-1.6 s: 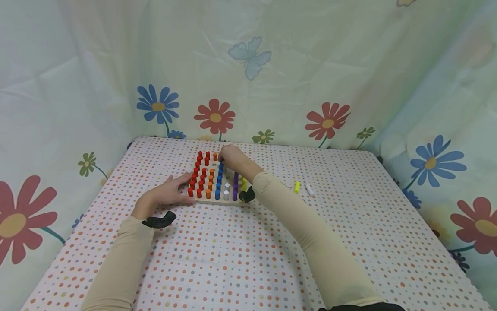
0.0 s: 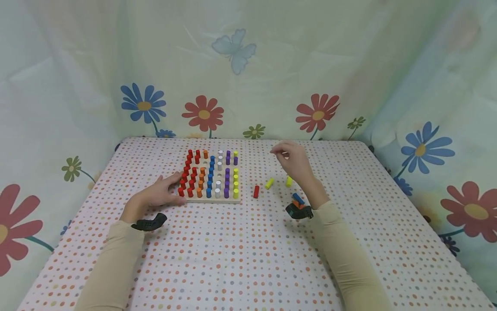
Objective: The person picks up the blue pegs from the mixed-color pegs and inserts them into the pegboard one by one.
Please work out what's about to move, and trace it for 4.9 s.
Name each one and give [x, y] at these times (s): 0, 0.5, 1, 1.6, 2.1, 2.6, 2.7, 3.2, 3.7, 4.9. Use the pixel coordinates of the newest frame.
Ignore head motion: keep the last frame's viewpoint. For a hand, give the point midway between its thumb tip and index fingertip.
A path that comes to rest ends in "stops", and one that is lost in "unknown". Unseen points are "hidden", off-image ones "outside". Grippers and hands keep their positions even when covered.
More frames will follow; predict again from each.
blue peg: [297, 199] [297, 199] [297, 199] [297, 199] [296, 199] [292, 198] [291, 198] [287, 194] [285, 192] [262, 183]
orange peg: [295, 205] [295, 205] [295, 205] [295, 205] [293, 206] [285, 204] [283, 203] [276, 201] stops
right hand: [284, 152] [296, 169] [305, 186] [302, 192] [302, 192] [298, 190] [297, 190] [293, 185] [294, 184] [276, 180]

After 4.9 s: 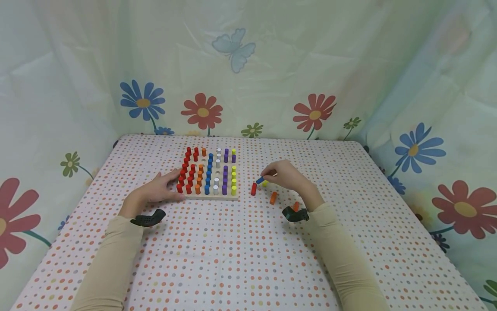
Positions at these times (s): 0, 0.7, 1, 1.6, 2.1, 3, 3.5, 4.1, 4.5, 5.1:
blue peg: [260, 181] [252, 187] [254, 187] [252, 188] [251, 183] [248, 162] [220, 142] [211, 149] [211, 151] hidden
right hand: [273, 178] [265, 184] [266, 184] [264, 184] [263, 182] [261, 161] [233, 142] [220, 146] [220, 150] [220, 151]

